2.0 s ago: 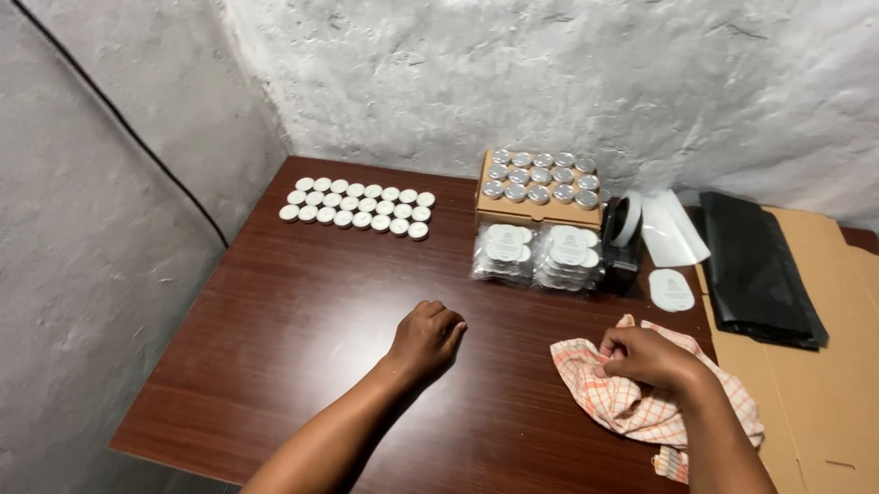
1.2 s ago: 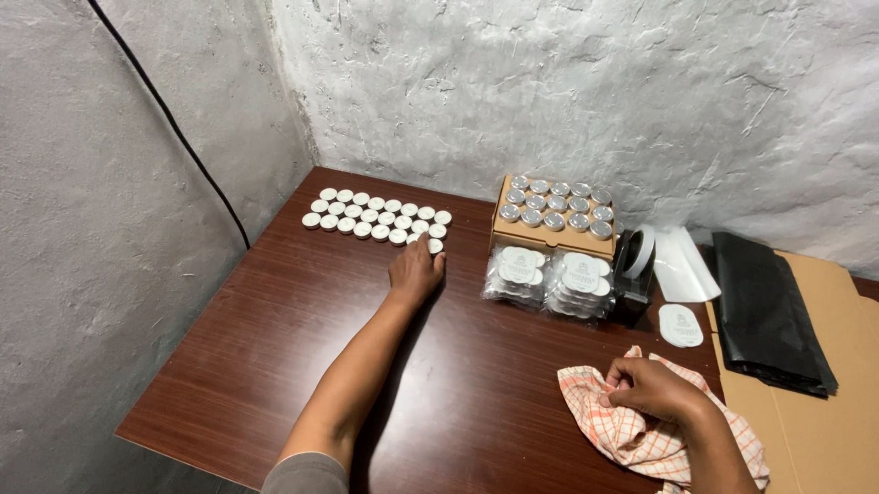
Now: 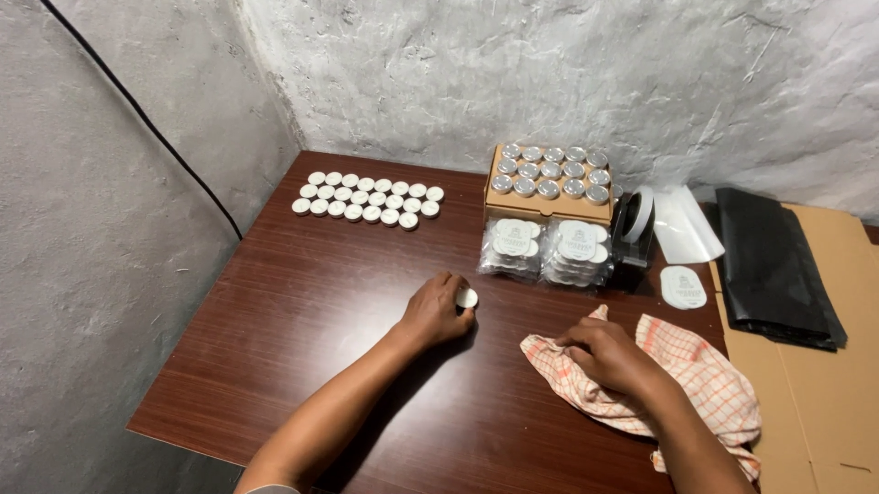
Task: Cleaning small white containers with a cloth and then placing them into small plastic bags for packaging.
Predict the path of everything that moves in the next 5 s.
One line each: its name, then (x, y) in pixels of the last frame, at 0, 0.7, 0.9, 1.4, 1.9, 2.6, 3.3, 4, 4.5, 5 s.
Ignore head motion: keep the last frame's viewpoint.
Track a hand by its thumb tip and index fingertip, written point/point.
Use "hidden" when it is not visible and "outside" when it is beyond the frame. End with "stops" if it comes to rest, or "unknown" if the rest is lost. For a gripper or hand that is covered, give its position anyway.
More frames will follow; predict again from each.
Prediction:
white tealight candle in metal cup: (467, 298) (496, 331) (499, 329) (509, 329) (511, 336) (513, 329) (513, 340) stops
orange and white checked cloth: (652, 380) (650, 381) (645, 376) (621, 364) (617, 362) (620, 364) (618, 364) (623, 365) (623, 368) (623, 372)
left hand: (471, 311)/(465, 288) (499, 347)/(499, 322) (499, 350)/(501, 322) (514, 348)/(516, 326) (514, 357)/(519, 334) (514, 345)/(519, 318) (516, 345)/(515, 321) (515, 359)/(513, 310) (518, 350)/(518, 320) (520, 349)/(512, 328)
right hand: (568, 356)/(562, 349) (526, 369)/(535, 368) (528, 353)/(526, 351) (512, 355)/(510, 337) (514, 354)/(512, 336) (526, 343)/(525, 324) (517, 352)/(518, 339) (524, 352)/(520, 330) (521, 351)/(519, 331) (519, 361)/(520, 335)

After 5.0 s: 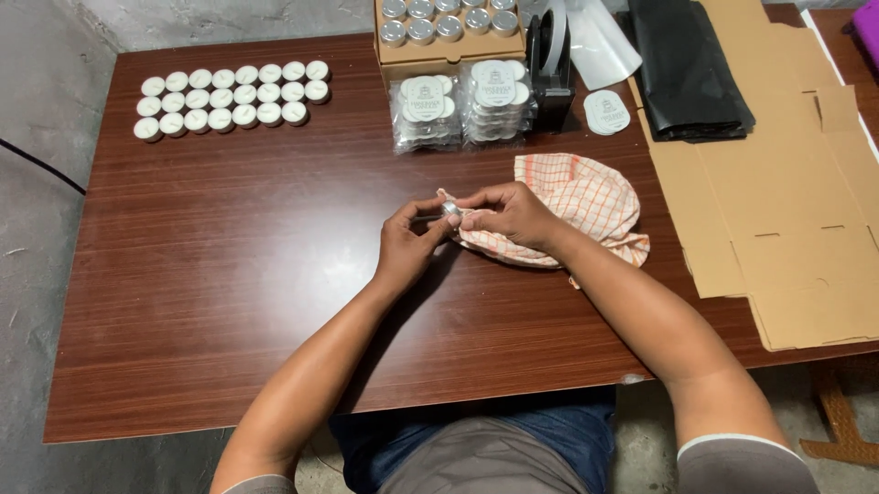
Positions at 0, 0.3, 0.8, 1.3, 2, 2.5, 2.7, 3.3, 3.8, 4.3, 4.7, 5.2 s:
orange and white checked cloth: (563, 209) (564, 209) (564, 205) (562, 200) (555, 202) (550, 199) (544, 200) (549, 201) stops
right hand: (460, 230)/(455, 204) (462, 229)/(456, 201) (466, 215)/(464, 176) (462, 214)/(458, 193) (454, 225)/(456, 206) (456, 227)/(453, 214) (453, 226)/(447, 213) (465, 224)/(457, 201) (459, 222)/(459, 198) (459, 230)/(459, 214) (458, 235)/(455, 216) (461, 222)/(457, 207)

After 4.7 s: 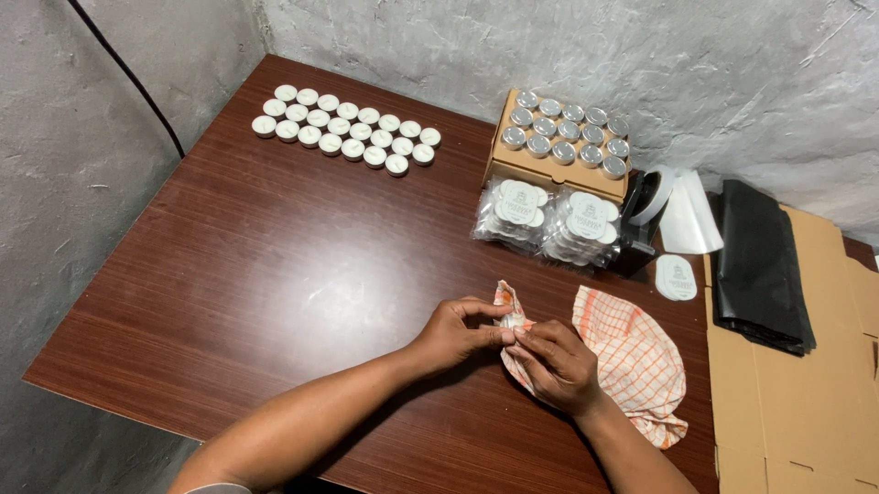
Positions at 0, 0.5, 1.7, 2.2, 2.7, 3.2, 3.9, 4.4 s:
white tealight candle in metal cup: (510, 322) (510, 333) (507, 314) (471, 263) stops
orange and white checked cloth: (613, 358) (616, 358) (618, 354) (643, 365) (640, 367) (640, 369) (641, 360) (644, 357)
left hand: (511, 335)/(513, 311) (506, 345)/(516, 300) (507, 328)/(509, 292) (473, 277)/(473, 237) (470, 273)/(473, 233) (479, 281)/(470, 238) (417, 204)/(398, 181) (415, 176)/(394, 152)
right hand: (511, 350)/(518, 334) (517, 337)/(519, 322) (512, 340)/(517, 324) (559, 312)/(560, 310) (527, 327)/(533, 319) (526, 331)/(530, 312) stops

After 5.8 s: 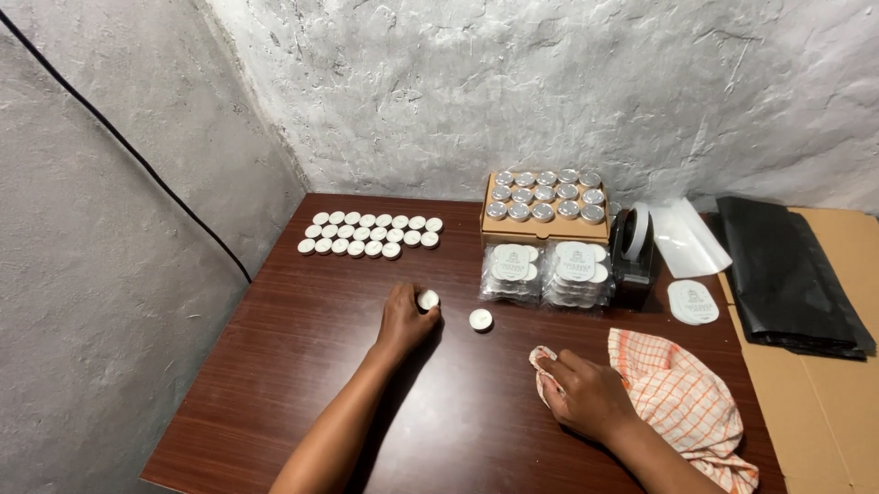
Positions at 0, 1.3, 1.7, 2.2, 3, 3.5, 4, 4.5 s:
white tealight candle in metal cup: (427, 299) (489, 344) (503, 359) (509, 369) (512, 366) (512, 363) (515, 368) (512, 375)
orange and white checked cloth: (662, 398) (644, 391) (632, 384) (633, 383) (632, 384) (629, 383) stops
left hand: (435, 308)/(423, 294) (490, 361)/(491, 331) (506, 377)/(507, 347) (516, 391)/(518, 360) (511, 378)/(519, 351) (512, 370)/(520, 349) (515, 384)/(522, 359) (513, 389)/(521, 348)
right hand: (545, 377)/(538, 361) (533, 382)/(526, 360) (520, 381)/(513, 367) (520, 387)/(512, 372) (526, 377)/(524, 356) (523, 383)/(529, 365) (522, 394)/(521, 379) (524, 382)/(522, 370)

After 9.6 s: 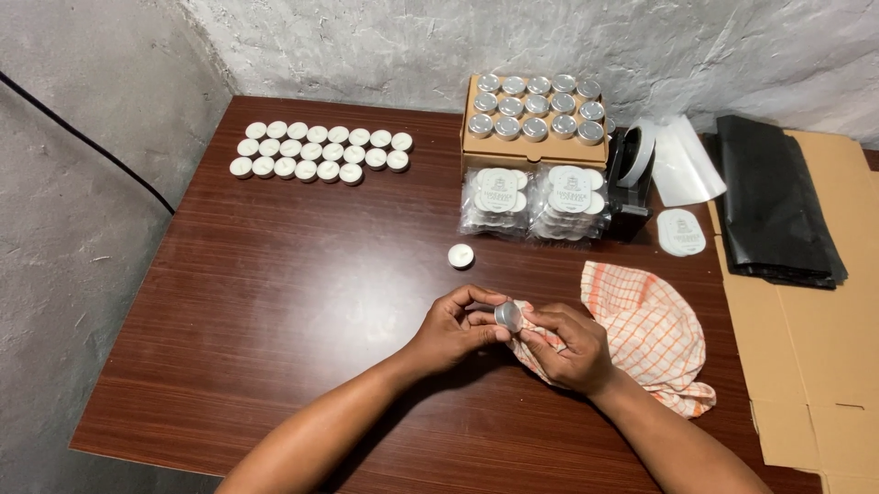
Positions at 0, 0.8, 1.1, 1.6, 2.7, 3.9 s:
white tealight candle in metal cup: (508, 317) (510, 323) (509, 330) (509, 325) (444, 256) (428, 255)
left hand: (507, 335)/(505, 298) (513, 339)/(512, 303) (510, 346)/(516, 308) (510, 341)/(517, 301) (451, 269)/(441, 237) (412, 250)/(404, 227)
right hand: (519, 331)/(524, 314) (519, 343)/(516, 332) (521, 332)/(516, 319) (522, 325)/(526, 301) (509, 336)/(512, 320) (511, 340)/(517, 326)

